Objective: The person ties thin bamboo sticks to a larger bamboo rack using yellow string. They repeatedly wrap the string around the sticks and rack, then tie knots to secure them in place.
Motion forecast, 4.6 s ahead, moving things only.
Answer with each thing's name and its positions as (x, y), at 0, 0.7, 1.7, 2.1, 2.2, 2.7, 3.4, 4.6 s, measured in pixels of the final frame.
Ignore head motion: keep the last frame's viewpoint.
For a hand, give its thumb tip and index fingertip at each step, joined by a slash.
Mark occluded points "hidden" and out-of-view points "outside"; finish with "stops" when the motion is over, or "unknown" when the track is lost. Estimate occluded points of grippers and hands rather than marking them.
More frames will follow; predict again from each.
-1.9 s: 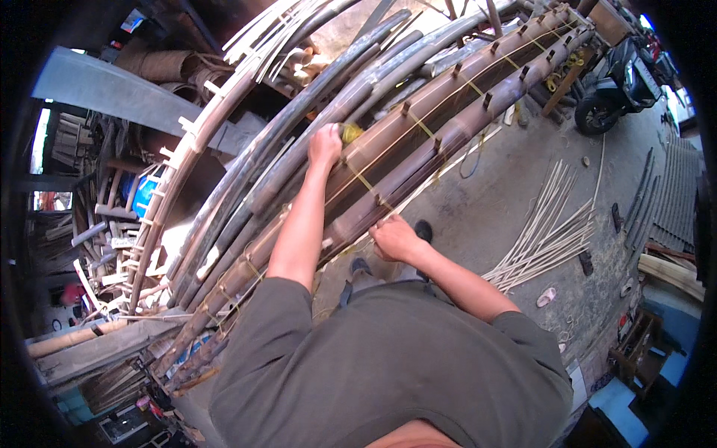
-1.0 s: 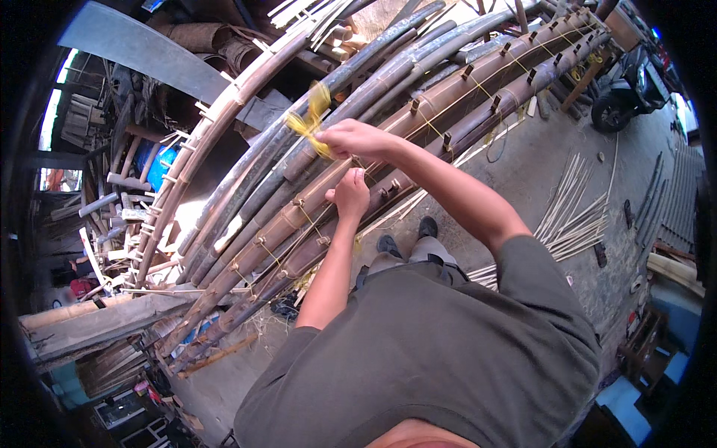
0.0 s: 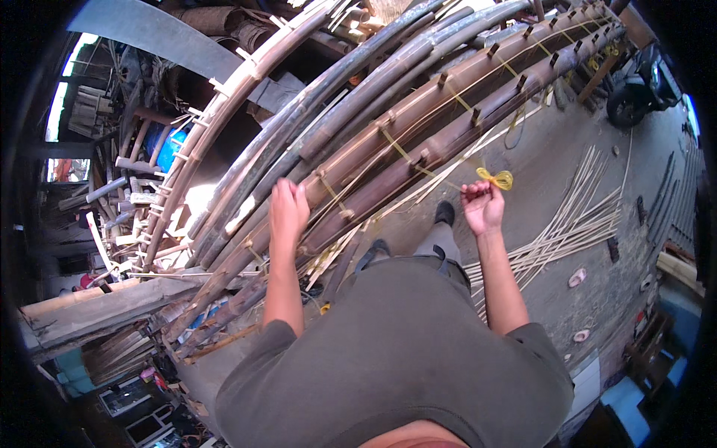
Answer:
yellow string bundle: (495, 178) (459, 179) hidden hidden hidden hidden hidden hidden
yellow string bundle: hidden hidden hidden hidden (301, 275) (253, 254) (273, 183) (269, 207)
left hand: (307, 188)/(295, 189) (338, 201)/(333, 194) (310, 147)/(319, 150) (288, 164)/(291, 166) (285, 206)/(284, 205) (300, 229)/(305, 226) (276, 183)/(277, 181) (262, 256)/(268, 255)
right hand: (491, 180)/(486, 188) (377, 212)/(364, 216) (344, 256)/(359, 258) (324, 278)/(320, 269) (320, 265)/(315, 262) (257, 207)/(271, 205) (310, 285)/(318, 282) (280, 301)/(292, 301)

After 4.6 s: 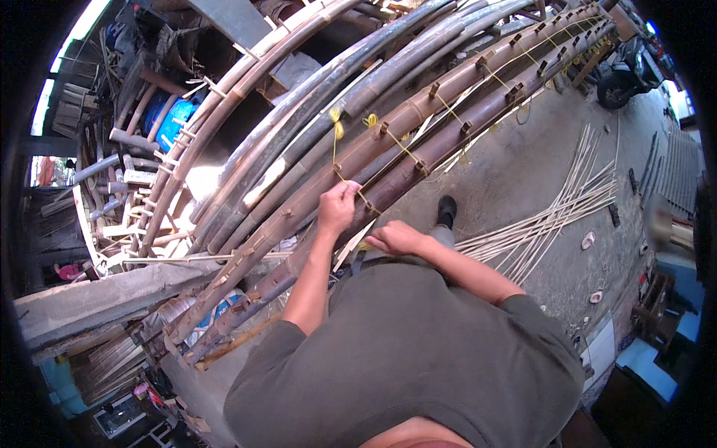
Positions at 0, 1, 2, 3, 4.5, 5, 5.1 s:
thin pale bamboo stick: hidden hidden (603, 217) (553, 33) (605, 15) stops
yellow string bundle: hidden hidden hidden hidden (610, 41) (602, 30) (601, 28)
left hand: (353, 181)/(356, 183) (535, 209)/(535, 200) (533, 214)/(526, 212) (515, 58)/(510, 58) (591, 17)/(588, 17) (594, 20)/(591, 19) (594, 22)/(591, 20)
right hand: (368, 243)/(378, 244) (527, 200)/(524, 201) (597, 224)/(594, 226) (568, 51)/(564, 53) (610, 67)/(608, 70) (609, 31)/(605, 30) (611, 25)/(610, 25)

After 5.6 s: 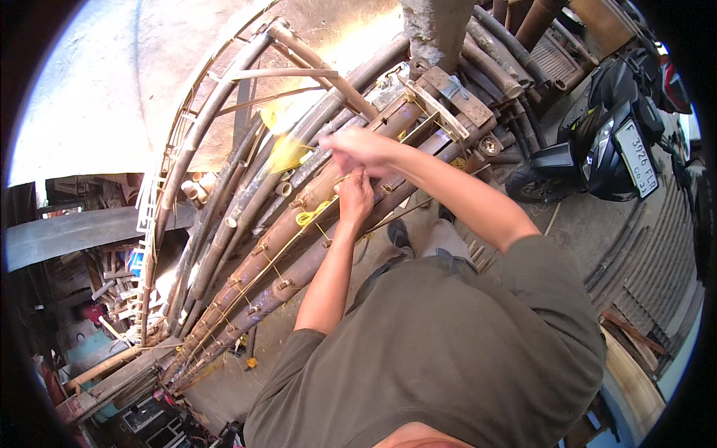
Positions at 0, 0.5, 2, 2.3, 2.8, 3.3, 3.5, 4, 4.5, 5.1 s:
thin pale bamboo stick: (269, 265) (213, 319) stops
yellow string bundle: (314, 213) (333, 121) hidden hidden hidden hidden hidden hidden hidden hidden
yellow string bundle: (282, 148) (393, 238) hidden hidden hidden hidden hidden hidden hidden hidden
yellow string bundle: hidden hidden hidden hidden hidden (243, 196) (314, 148) (314, 148) hidden hidden
yellow string bundle: hidden hidden hidden hidden hidden hidden hidden (224, 256) (253, 230) (246, 200)
yellow string bundle: hidden hidden hidden hidden hidden hidden hidden hidden (314, 372) (375, 346)
left hand: (369, 170)/(370, 170) (332, 118)/(331, 122) (376, 78)/(374, 83) (297, 167)/(296, 167) (318, 209)/(321, 208) (279, 169)/(288, 168) (293, 171)/(295, 171) (280, 252)/(275, 245) (275, 251)/(278, 247) (244, 226)/(244, 218)
right hand: (336, 164)/(349, 171) (399, 225)/(406, 224) (442, 187)/(451, 189) (362, 261)/(360, 260) (280, 192)/(290, 186) (332, 273)/(345, 272) (328, 279)/(331, 273) (233, 281)/(242, 279) (284, 310)/(296, 308) (356, 310)/(340, 311)

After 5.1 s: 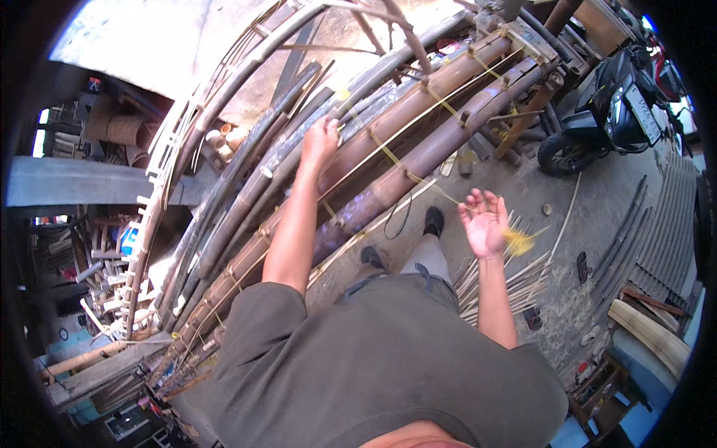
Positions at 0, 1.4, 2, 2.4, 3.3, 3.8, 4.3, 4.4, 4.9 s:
yellow string bundle: hidden (311, 151) (269, 192) hidden hidden hidden hidden hidden hidden
yellow string bundle: hidden (450, 207) (418, 231) (397, 246) hidden hidden hidden hidden hidden
yellow string bundle: hidden hidden hidden (233, 226) (297, 298) (297, 298) (297, 298) (297, 298) hidden
yellow string bundle: hidden hidden hidden hidden hidden (210, 285) (215, 246) (225, 227) (231, 249)
yellow string bundle: hidden hidden hidden hidden hidden hidden (227, 341) (240, 336) (284, 306)
left hand: (332, 124)/(328, 121) (299, 154)/(301, 154) (281, 240)/(280, 233) (277, 234)/(279, 229) (229, 232)/(232, 232) (245, 272)/(249, 266) (224, 254)/(232, 255) (217, 237)/(223, 235) (215, 294)/(218, 292)
right hand: (490, 203)/(473, 205) (440, 215)/(430, 219) (311, 252)/(298, 253) (235, 224)/(250, 227) (280, 299)/(273, 306) (211, 262)/(226, 260) (257, 324)/(268, 324) (265, 323)/(274, 322) (244, 326)/(240, 325)

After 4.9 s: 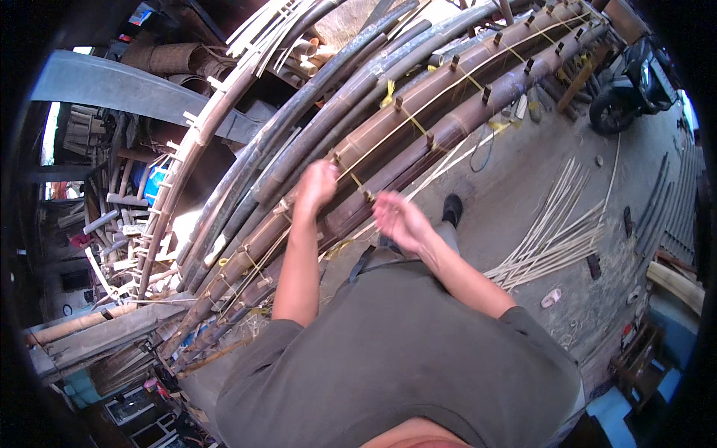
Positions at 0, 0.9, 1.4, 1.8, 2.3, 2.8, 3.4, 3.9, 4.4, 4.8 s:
yellow string bundle: (286, 206) (347, 248) hidden hidden hidden hidden hidden hidden hidden hidden
yellow string bundle: hidden hidden hidden (222, 247) (264, 232) (274, 150) (298, 178) hidden hidden hidden
yellow string bundle: hidden hidden hidden hidden hidden hidden hidden (209, 267) (234, 233) (255, 208)
yellow string bundle: hidden hidden hidden hidden hidden hidden hidden hidden (276, 303) (306, 322)
left hand: (341, 162)/(340, 166) (329, 136)/(339, 139) (297, 153)/(295, 155) (304, 222)/(295, 209) (296, 215)/(301, 216) (280, 174)/(283, 175) (255, 199)/(257, 193) (267, 258)/(264, 247) (261, 255)/(266, 252) (242, 205)/(247, 206)
right hand: (396, 196)/(387, 198) (354, 235)/(369, 239) (337, 264)/(336, 257) (251, 234)/(259, 244) (298, 278)/(312, 276) (310, 277)/(322, 276) (293, 303)/(291, 286) (221, 253)/(237, 250) (271, 307)/(283, 306) (270, 262)/(280, 256)

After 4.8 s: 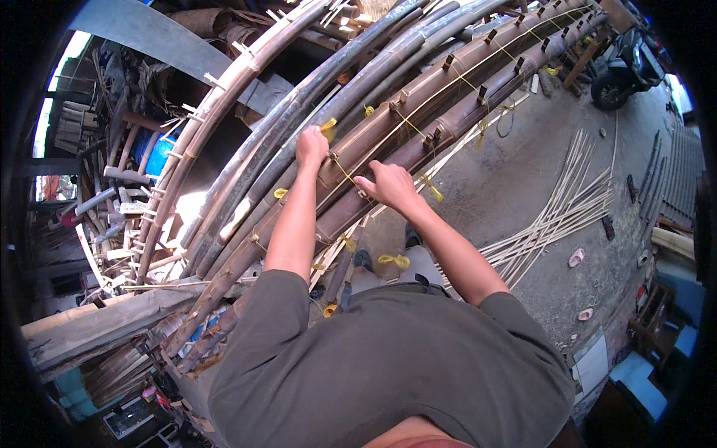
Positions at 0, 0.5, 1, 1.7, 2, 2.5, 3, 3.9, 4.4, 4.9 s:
thin pale bamboo stick: hidden hidden hidden hidden hidden hidden hidden hidden (521, 251) (560, 237)
yellow string bundle: (280, 194) (280, 194) (301, 230) (328, 275) hidden hidden hidden hidden hidden hidden
yellow string bundle: hidden hidden (230, 238) (281, 176) (274, 189) (274, 189) (274, 189) hidden hidden hidden
yellow string bundle: hidden hidden hidden hidden hidden (230, 258) (269, 257) hidden hidden hidden
yellow string bundle: (393, 261) (401, 225) hidden hidden hidden hidden hidden hidden hidden hidden
left hand: (315, 123)/(316, 129) (301, 222)/(300, 216) (309, 213)/(310, 211) (280, 165)/(282, 166) (256, 209)/(259, 209) (278, 248)/(283, 243) (259, 238)/(267, 239) (477, 220)/(476, 213) (487, 273)/(491, 263) (491, 267)/(487, 261)
right hand: (364, 174)/(373, 171) (340, 241)/(332, 245) (269, 193)/(289, 188) (335, 279)/(336, 270) (296, 285)/(293, 282) (239, 237)/(255, 220) (289, 295)/(303, 296) (484, 236)/(481, 238) (515, 251)/(514, 252) (547, 240)/(546, 243)

